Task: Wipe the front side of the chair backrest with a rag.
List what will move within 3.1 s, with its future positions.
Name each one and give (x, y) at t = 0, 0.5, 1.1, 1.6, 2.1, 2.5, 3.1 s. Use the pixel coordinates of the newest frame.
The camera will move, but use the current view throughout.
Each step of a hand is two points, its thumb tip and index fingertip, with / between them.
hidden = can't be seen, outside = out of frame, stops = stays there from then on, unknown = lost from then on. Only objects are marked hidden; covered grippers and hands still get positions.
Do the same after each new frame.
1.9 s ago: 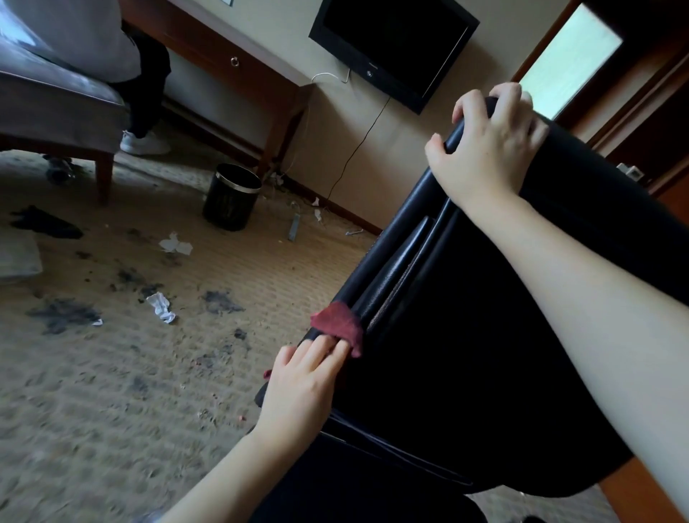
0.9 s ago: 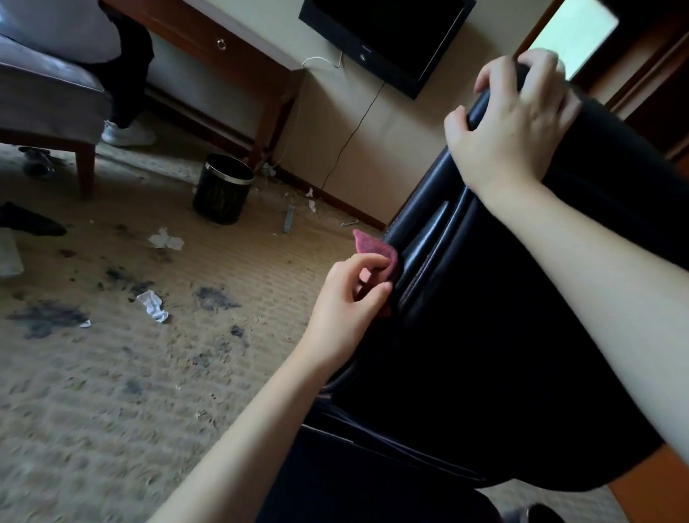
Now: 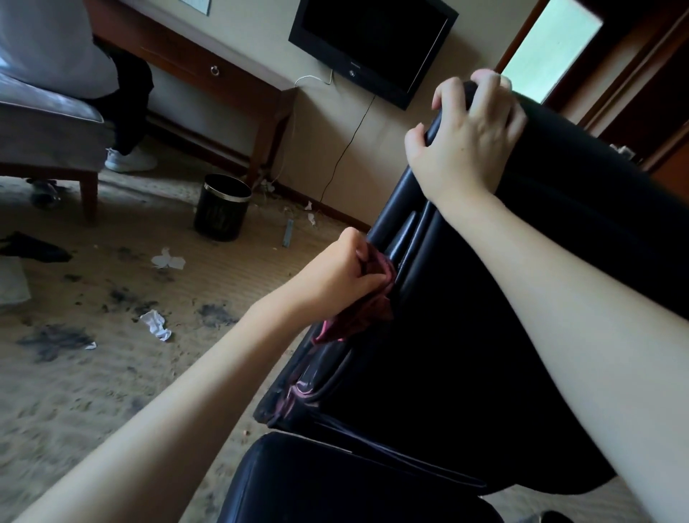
dark red rag: (365, 298) (361, 312) (289, 409) (346, 288) (289, 341) (307, 337) hidden
left hand: (386, 271)/(365, 251) (374, 290)/(355, 277) (295, 376)/(302, 365) (326, 324)/(340, 297) (274, 352)/(286, 338) (305, 359)/(312, 350) unknown

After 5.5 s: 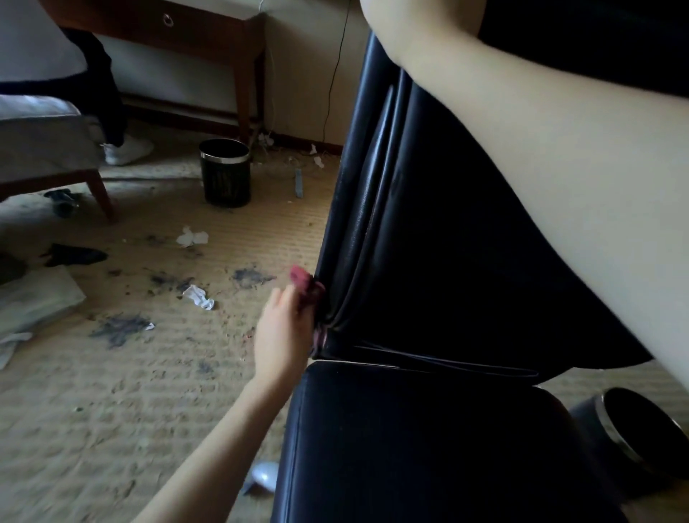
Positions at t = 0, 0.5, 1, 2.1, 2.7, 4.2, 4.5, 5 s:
dark red rag: hidden hidden hidden (296, 321) (344, 331) (359, 321) (362, 313) (367, 302)
black leather swivel chair: (458, 275) (458, 275) (458, 275) (458, 275) (458, 275) (458, 275) (458, 275) (451, 324)

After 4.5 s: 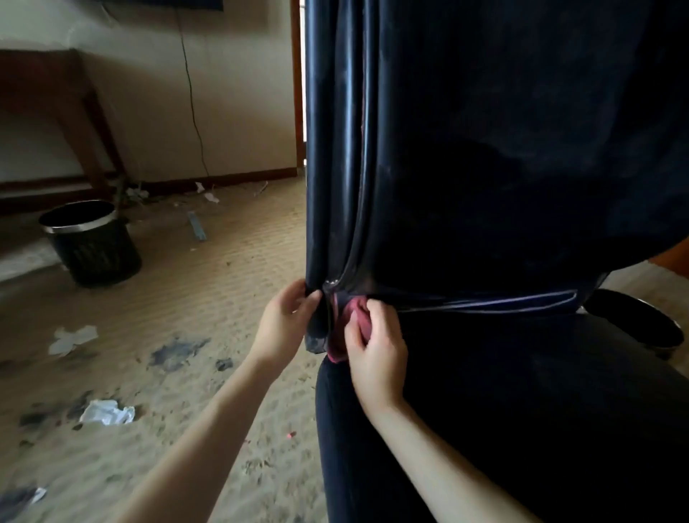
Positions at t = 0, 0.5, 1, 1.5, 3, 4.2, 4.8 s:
dark red rag: (347, 326) (346, 308) (309, 381) (279, 406) (305, 383) (288, 401) (248, 384)
black leather swivel chair: (495, 259) (487, 266) (469, 311) (468, 344) (460, 318) (456, 307) (454, 290)
left hand: (319, 291)/(328, 286) (319, 286)/(322, 281) (273, 333)/(277, 328) (250, 390)/(252, 393) (252, 369)/(253, 372) (255, 373)/(251, 380) (262, 396)/(253, 375)
right hand: (351, 313)/(353, 303) (345, 309)/(339, 291) (316, 393)/(315, 382) (288, 439)/(276, 400) (343, 372)/(315, 359) (315, 392)/(299, 376) (290, 407)/(272, 379)

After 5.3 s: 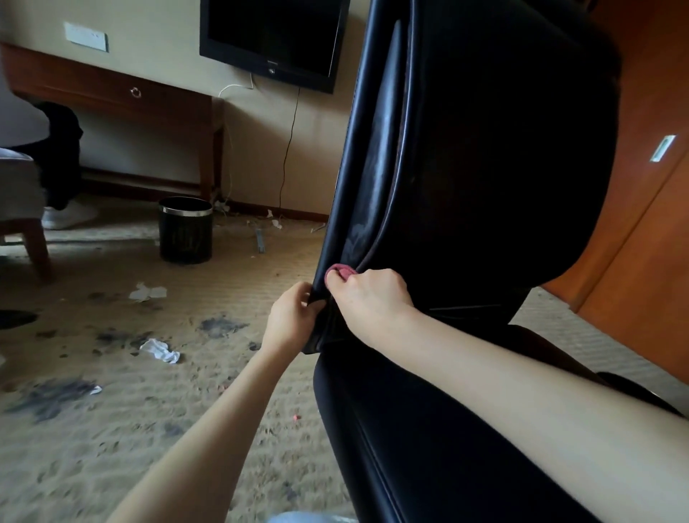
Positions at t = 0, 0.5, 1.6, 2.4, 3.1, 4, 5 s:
dark red rag: (340, 274) (330, 285) (313, 341) (347, 307) (342, 296) (317, 320) (477, 318)
black leather swivel chair: (463, 264) (461, 264) (461, 279) (461, 279) (461, 279) (461, 279) (450, 273)
left hand: (320, 297)/(317, 295) (319, 300)/(315, 297) (317, 332)/(311, 344) (343, 310)/(347, 295) (332, 299)/(329, 292) (309, 318)/(313, 305) (382, 278)/(332, 254)
right hand: (355, 281)/(333, 256) (341, 287)/(325, 268) (356, 347)/(351, 328) (358, 353)/(357, 353) (360, 352)/(361, 357) (360, 346)/(360, 351) (497, 307)/(500, 306)

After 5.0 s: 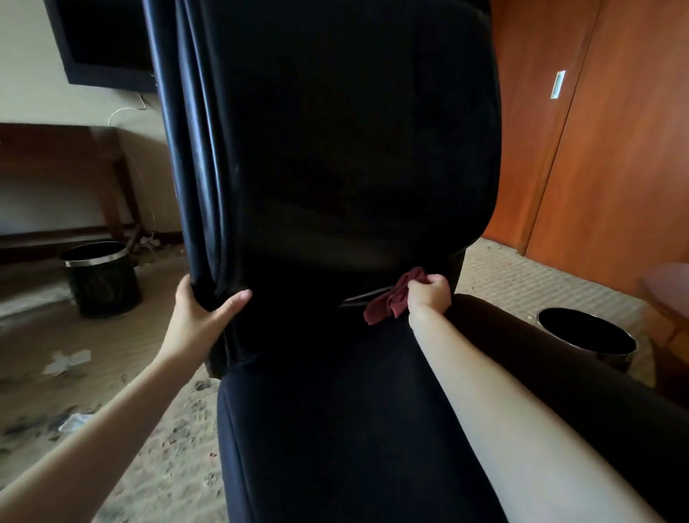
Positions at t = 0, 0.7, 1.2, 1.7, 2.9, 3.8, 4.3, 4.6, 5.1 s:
dark red rag: (395, 298) (309, 317) (447, 293) (496, 294) (329, 307) (374, 294) (269, 298) (366, 297) (622, 279)
black leather swivel chair: (350, 259) (351, 261) (378, 262) (393, 262) (377, 266) (415, 266) (417, 266) (419, 267) (438, 265)
left hand: (255, 289)/(205, 274) (246, 288)/(208, 278) (275, 270)/(227, 265) (364, 348)/(332, 310) (357, 360)/(335, 324) (348, 386)/(333, 333) (356, 391)/(351, 358) (359, 387)/(339, 330) (436, 357)/(424, 320)
right hand: (410, 281)/(415, 279) (330, 301)/(334, 298) (470, 281)/(474, 280) (516, 282)/(515, 275) (347, 293)/(351, 291) (382, 283)/(382, 283) (277, 287)/(274, 294) (394, 288)/(388, 283) (642, 259)/(639, 258)

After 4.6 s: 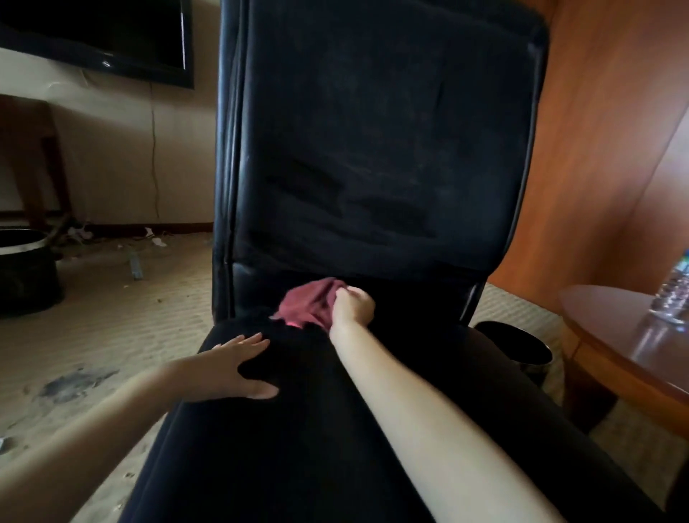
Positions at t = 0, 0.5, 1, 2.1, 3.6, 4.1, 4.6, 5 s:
dark red rag: (309, 303) (537, 296) (502, 317) (482, 328) (477, 325) (489, 307) (484, 308) (480, 308)
black leather swivel chair: (361, 275) (380, 275) (379, 273) (376, 281) stops
left hand: (287, 395)/(276, 336) (370, 364)/(363, 328) (492, 377)/(469, 346) (490, 374)/(469, 345) (432, 327)/(457, 269) (438, 325)/(456, 271) (447, 319)/(461, 270) (448, 316)/(462, 267)
right hand: (337, 296)/(332, 291) (553, 279)/(551, 278) (513, 298)/(520, 298) (495, 320)/(495, 321) (486, 327)/(490, 328) (496, 299)/(510, 290) (504, 293)/(503, 300) (497, 295)/(500, 304)

